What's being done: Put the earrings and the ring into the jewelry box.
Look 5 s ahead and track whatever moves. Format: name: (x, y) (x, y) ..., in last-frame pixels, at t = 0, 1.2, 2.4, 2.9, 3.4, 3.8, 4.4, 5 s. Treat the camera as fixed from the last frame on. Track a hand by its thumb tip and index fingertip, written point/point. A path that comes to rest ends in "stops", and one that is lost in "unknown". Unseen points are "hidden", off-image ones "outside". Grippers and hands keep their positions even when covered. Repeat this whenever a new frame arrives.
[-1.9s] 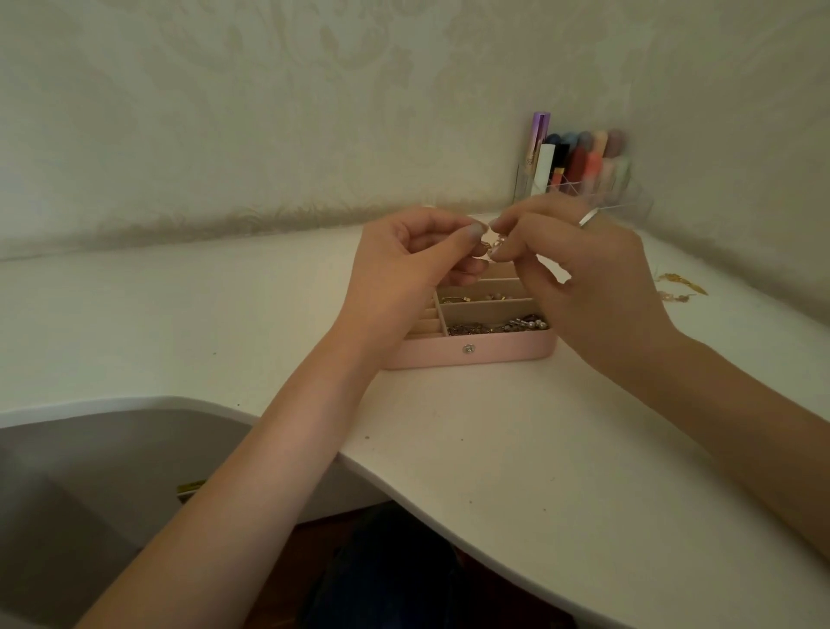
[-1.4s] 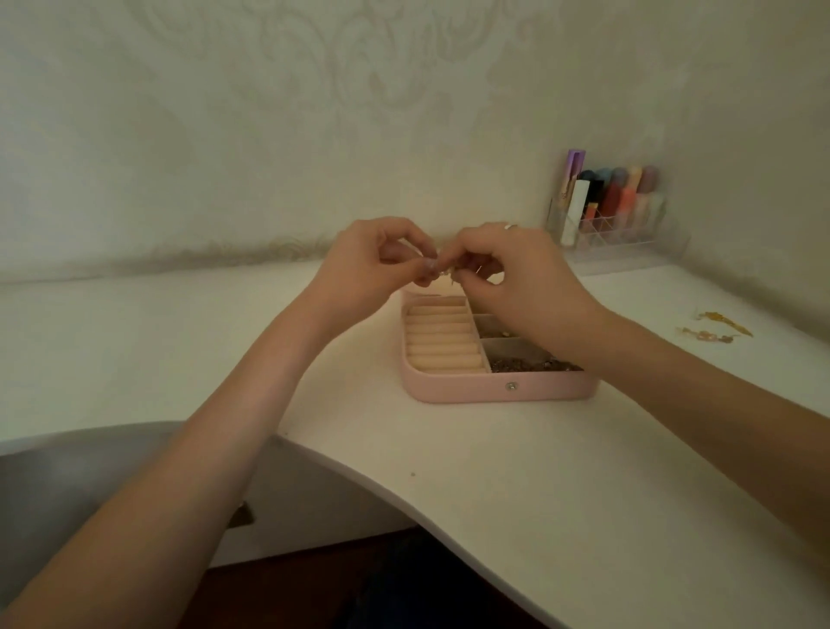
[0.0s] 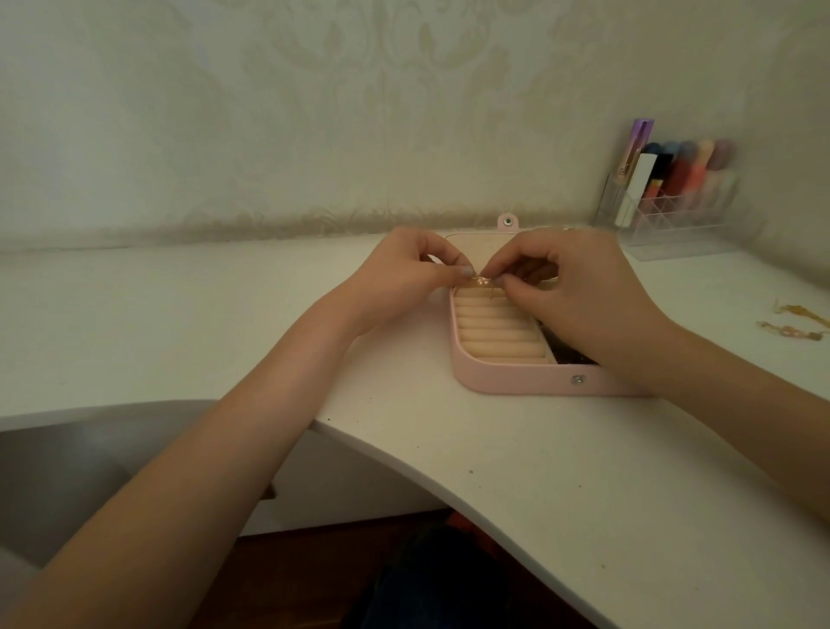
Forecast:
yellow-gold dangling earring: (803, 313) (803, 313) (803, 313) (803, 313) (803, 313) (789, 309) (736, 280) (692, 281)
left hand: (474, 271)/(475, 276) (480, 286)/(482, 287) (467, 277)/(484, 279) (478, 283)/(484, 277) (479, 285)/(488, 275) (478, 287)/(487, 270) (553, 248)/(582, 237) (661, 307)/(671, 279)
right hand: (500, 279)/(479, 274) (502, 287)/(480, 286) (496, 281)/(481, 279) (487, 277)/(474, 267) (777, 249)/(759, 243) (798, 314)/(789, 307) (730, 262)/(715, 271) (677, 262)/(666, 275)

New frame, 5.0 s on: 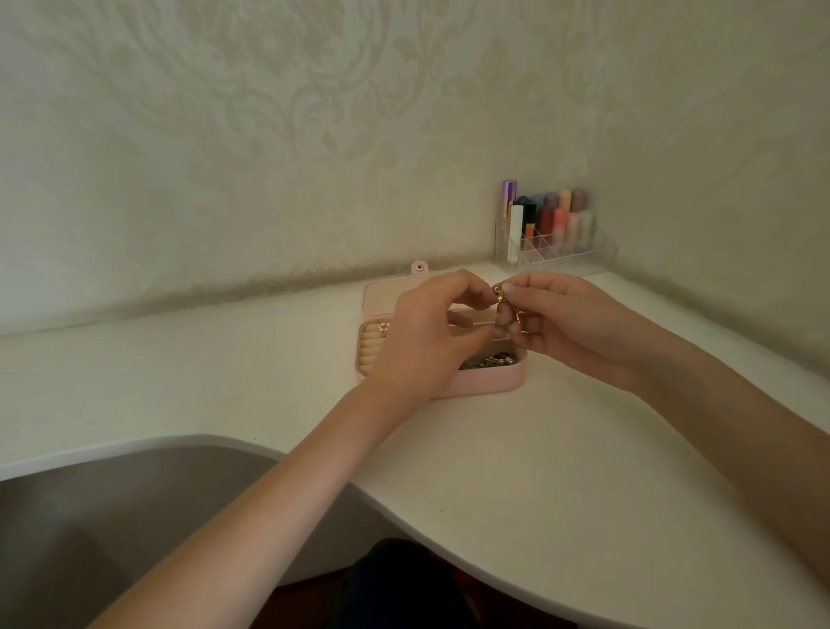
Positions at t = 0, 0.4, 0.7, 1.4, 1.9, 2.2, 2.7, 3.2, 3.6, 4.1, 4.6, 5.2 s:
yellow-gold dangling earring: (503, 302) (484, 312) (437, 319) (383, 332) (387, 346) (390, 347) (388, 348) (392, 348) (397, 351) stops
rose-gold flower earring: (625, 330) (625, 330) (625, 330) (625, 330) (625, 330) (625, 330) (625, 330) (625, 330) (626, 331) (626, 332) (522, 296) (498, 287)
left hand: (493, 323)/(493, 302) (457, 317)/(460, 309) (413, 316)/(402, 302) (364, 332)/(364, 315) (369, 341)/(373, 331) (362, 332)/(382, 338) (374, 339)/(379, 332) (378, 344)/(379, 337) (377, 348)/(384, 336) (377, 326)/(377, 321) (477, 288)/(478, 272) (480, 283)/(485, 272)
right hand: (499, 290)/(490, 300) (484, 309)/(478, 316) (447, 328)/(441, 314) (398, 328)/(383, 324) (400, 340)/(386, 340) (400, 341)/(386, 343) (395, 342)/(381, 344) (398, 345)/(385, 345) (426, 274)/(434, 326) (603, 336)/(622, 331) (511, 281)/(509, 295) (492, 271)/(479, 282)

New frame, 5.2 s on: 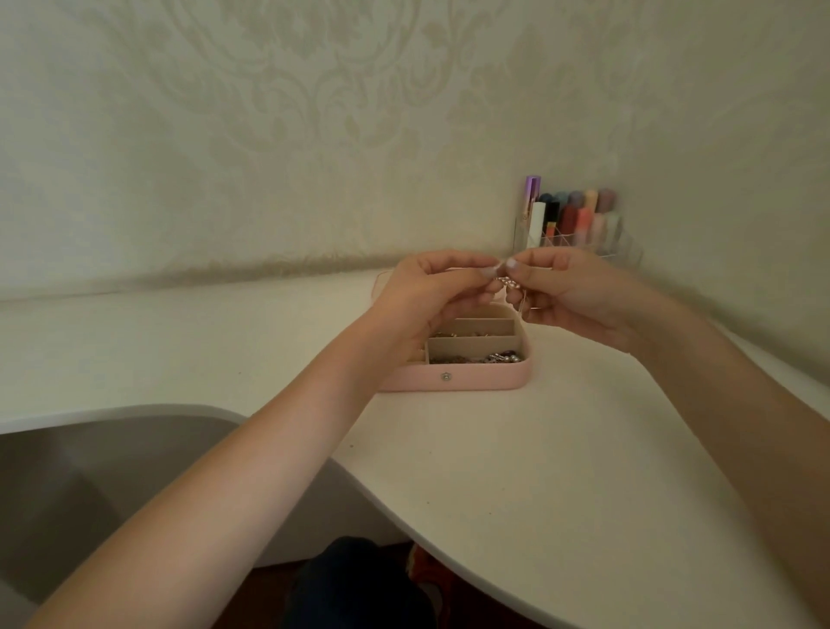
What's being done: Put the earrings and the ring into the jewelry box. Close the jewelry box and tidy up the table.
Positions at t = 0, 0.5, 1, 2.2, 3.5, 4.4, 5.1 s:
rose-gold flower earring: (508, 281) (482, 273) (472, 287) (435, 294) (427, 314) (422, 323) (422, 323)
left hand: (490, 277)/(495, 266) (475, 274)/(475, 269) (463, 280)/(463, 281) (414, 284)/(418, 282) (415, 304)/(417, 302) (406, 257)/(406, 248) (395, 274)/(405, 244)
right hand: (502, 265)/(489, 276) (478, 275)/(481, 276) (469, 281)/(463, 289) (431, 297)/(444, 322) (413, 300)/(433, 337) (527, 279)/(519, 286) (498, 285)/(510, 257)

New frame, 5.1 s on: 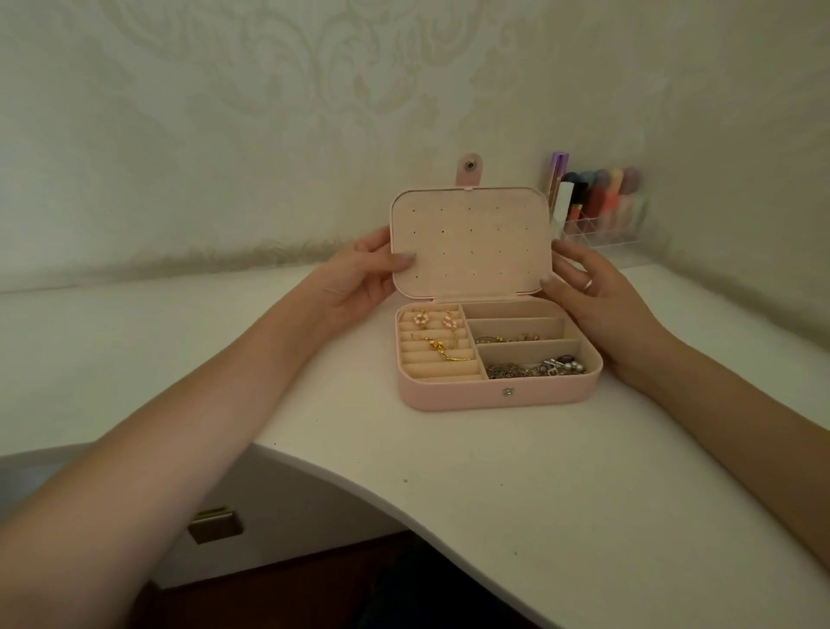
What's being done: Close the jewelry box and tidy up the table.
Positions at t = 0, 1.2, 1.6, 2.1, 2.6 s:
pink jewelry box: (493, 340) (484, 302) (489, 296) (490, 291) (477, 252)
left hand: (422, 266)/(425, 229) (448, 324)/(449, 246) (453, 335)/(445, 241) (456, 329)/(444, 242) (473, 284)/(402, 220)
right hand: (539, 277)/(546, 244) (485, 311)/(471, 265) (474, 334)/(459, 263) (484, 318)/(461, 259) (511, 275)/(480, 230)

